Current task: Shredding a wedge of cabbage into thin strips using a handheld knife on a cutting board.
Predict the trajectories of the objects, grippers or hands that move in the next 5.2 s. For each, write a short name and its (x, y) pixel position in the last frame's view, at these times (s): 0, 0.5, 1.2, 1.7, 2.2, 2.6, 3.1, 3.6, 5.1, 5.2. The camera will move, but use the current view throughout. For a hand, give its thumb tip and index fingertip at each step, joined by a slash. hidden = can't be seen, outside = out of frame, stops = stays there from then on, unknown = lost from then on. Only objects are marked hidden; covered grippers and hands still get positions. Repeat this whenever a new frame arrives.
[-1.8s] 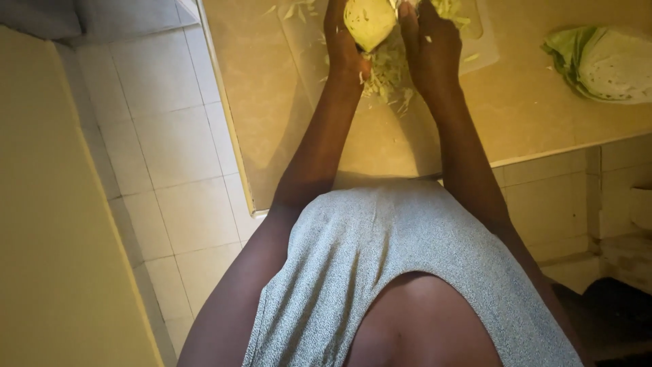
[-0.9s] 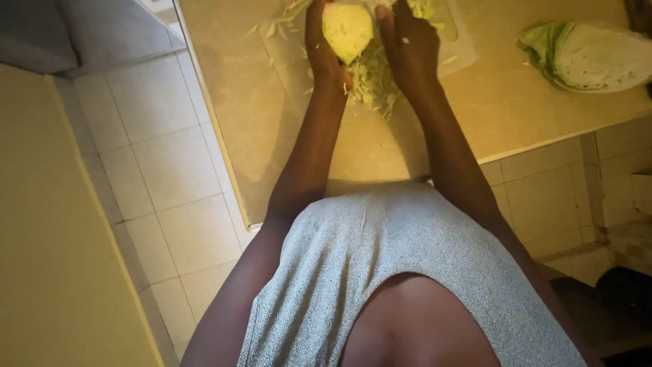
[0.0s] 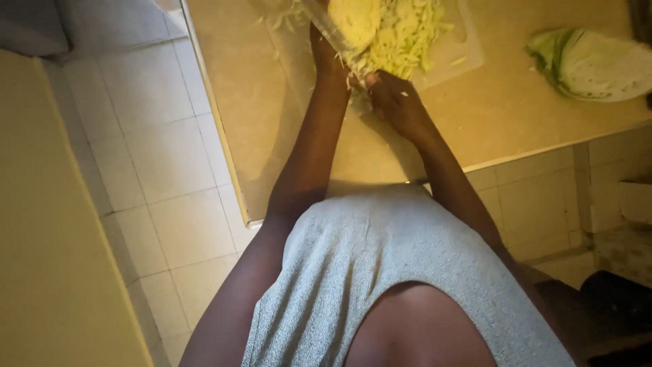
pale peeled cabbage wedge: (352, 20) (354, 26) (357, 20) (353, 5) outside outside (345, 7) (365, 19) (356, 30) (360, 30)
blue-handled kitchen knife: (351, 59) (384, 14) (354, 63) (404, 39) (429, 41) (424, 12) (419, 34) (403, 10) (386, 32) (372, 44)
left hand: outside outside outside outside outside outside outside outside (329, 5)/(338, 3) (323, 8)/(333, 5)
right hand: (375, 71)/(379, 95) (384, 19)/(390, 14) (372, 75)/(379, 98) (411, 69)/(418, 82) (472, 52)/(458, 38) (461, 35)/(448, 17) (450, 62)/(436, 46) (372, 45)/(399, 31) (370, 40)/(390, 42) (364, 54)/(382, 47)

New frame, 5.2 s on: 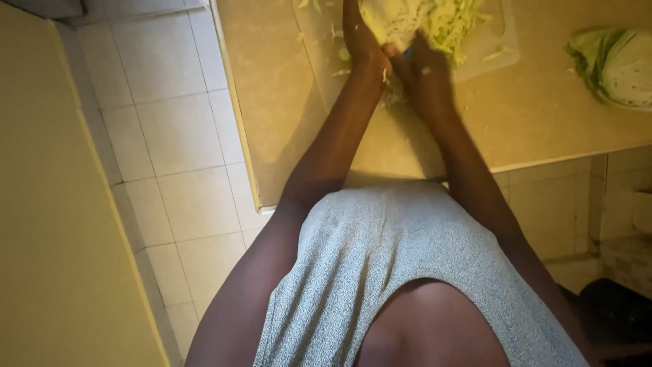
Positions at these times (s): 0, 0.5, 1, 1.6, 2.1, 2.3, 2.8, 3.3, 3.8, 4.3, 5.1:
pale peeled cabbage wedge: (389, 20) (397, 21) (393, 22) (418, 14) (405, 18) (409, 22) (442, 20) (416, 17) (411, 31) (415, 27) (409, 25)
blue-handled kitchen knife: (401, 37) (438, 10) (413, 22) (427, 15) (427, 9) (410, 23) (405, 42) (448, 25) (437, 15) (438, 13) (418, 16)
left hand: outside outside outside outside outside outside (423, 47)/outside outside outside outside outside
right hand: (392, 47)/(411, 41) (432, 18)/(435, 12) (410, 41)/(418, 54) (436, 55)/(436, 77) (435, 30)/(426, 50) (416, 51)/(414, 73) (411, 71)/(400, 81) (449, 41)/(440, 87) (435, 43)/(426, 67) (436, 54)/(430, 70) (425, 37)/(416, 56)

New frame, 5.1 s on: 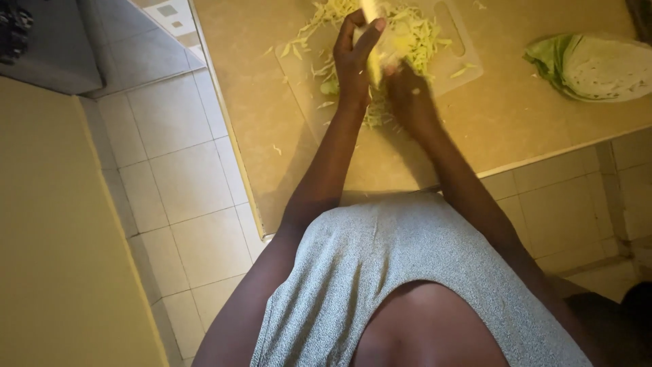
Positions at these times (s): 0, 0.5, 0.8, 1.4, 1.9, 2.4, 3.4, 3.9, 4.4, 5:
pale peeled cabbage wedge: (375, 57) (384, 58) (372, 59) (377, 53) (368, 59) (373, 48) (366, 44) (370, 56) (373, 50) (368, 52)
blue-handled kitchen knife: (383, 49) (378, 84) (394, 44) (368, 76) (385, 49) (369, 74) (367, 74) (398, 35) (363, 64) (387, 35)
left hand: (380, 25)/(377, 16) (371, 26)/(372, 27) (354, 23)/(374, 18) (350, 18)/(374, 17) (349, 21)/(369, 16) (348, 21)/(350, 2) (340, 23)/(347, 12) (363, 51)/(364, 19) (357, 22)/(361, 25) (350, 21)/(369, 19)
right hand: (391, 65)/(388, 82) (384, 88)/(382, 116) (399, 60)/(399, 80) (377, 90)/(375, 116) (386, 72)/(387, 91) (381, 84)/(383, 108) (379, 90)/(376, 110) (400, 48)/(403, 69) (375, 77)/(381, 108) (394, 49)/(392, 72)

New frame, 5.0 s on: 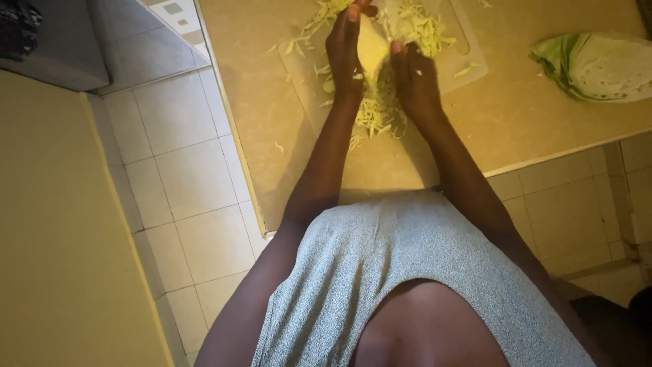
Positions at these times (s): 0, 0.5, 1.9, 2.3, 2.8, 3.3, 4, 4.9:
pale peeled cabbage wedge: (372, 46) (373, 43) (361, 51) (369, 51) (368, 32) (363, 56) (362, 52) (368, 52)
blue-handled kitchen knife: (391, 29) (361, 71) (381, 37) (364, 53) (357, 66) (382, 35) (363, 48) (402, 36)
left hand: (354, 14)/(373, 13) (355, 16)/(361, 9) (332, 19)/(352, 22) (330, 14)/(362, 27) (330, 14)/(342, 6) (334, 9)/(373, 9) (337, 13)/(350, 43) (322, 17)/(372, 7)
right hand: (398, 43)/(396, 67) (372, 81)/(378, 116) (387, 57)/(380, 70) (374, 71)/(381, 104) (372, 78)/(377, 103) (387, 66)/(384, 83) (370, 65)/(376, 93) (402, 53)/(414, 35)

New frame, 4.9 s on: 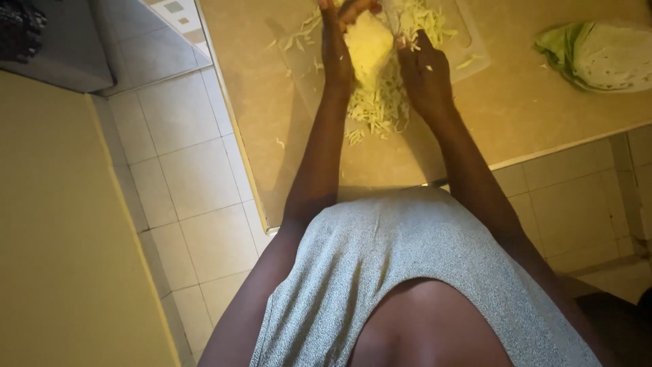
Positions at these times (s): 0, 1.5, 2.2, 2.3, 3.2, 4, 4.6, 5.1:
pale peeled cabbage wedge: (369, 45) (359, 55) (360, 50) (368, 50) (364, 31) (373, 33) (349, 52) (371, 35)
blue-handled kitchen knife: (403, 29) (375, 48) (384, 44) (400, 29) (351, 60) (359, 73) (359, 33) (361, 61)
left hand: (322, 9)/outside (320, 18)/outside (334, 23)/(338, 11) (330, 17)/(348, 22) (324, 5)/(334, 24) (340, 5)/(357, 34) (312, 14)/(333, 9) (331, 9)/(360, 26)
right hand: (403, 46)/(416, 28) (382, 70)/(389, 65) (393, 74)/(400, 89) (398, 40)/(412, 54) (365, 75)/(372, 84) (360, 88)/(379, 105) (370, 50)/(374, 60) (368, 72)/(379, 101)

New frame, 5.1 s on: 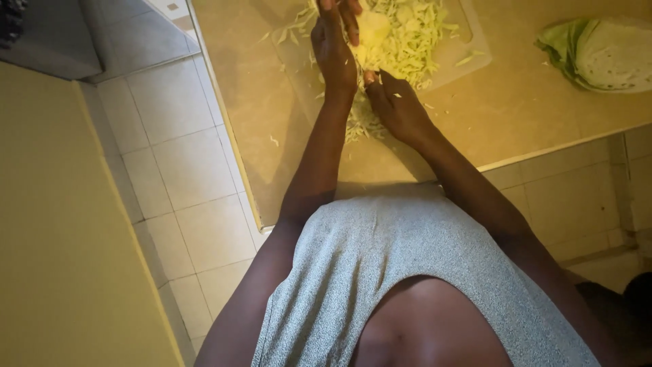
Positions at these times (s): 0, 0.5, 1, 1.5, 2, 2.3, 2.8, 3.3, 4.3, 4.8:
pale peeled cabbage wedge: (371, 35) (388, 37) (382, 37) (371, 33) (345, 49) (370, 31) (366, 9) (393, 20) (375, 47) (356, 25)
blue-handled kitchen knife: (360, 61) (364, 61) (345, 61) (351, 51) (397, 43) (409, 47) (437, 28) (451, 5) (420, 34) (392, 30)
left hand: (329, 8)/(359, 25) (360, 7)/(370, 40) (342, 14)/(361, 44) (345, 27)/(361, 30) (280, 2)/(329, 26) (323, 15)/outside (372, 10)/outside (387, 34)/outside (383, 60)/(384, 19) (381, 32)/outside
right hand: (367, 74)/(378, 102) (377, 76)/(390, 111) (364, 95)/(402, 103) (365, 85)/(391, 106) (390, 65)/(390, 73) (390, 58)/(399, 54) (438, 24)/(421, 44) (435, 13)/(438, 13) (387, 80)/(402, 24) (395, 38)/(398, 84)

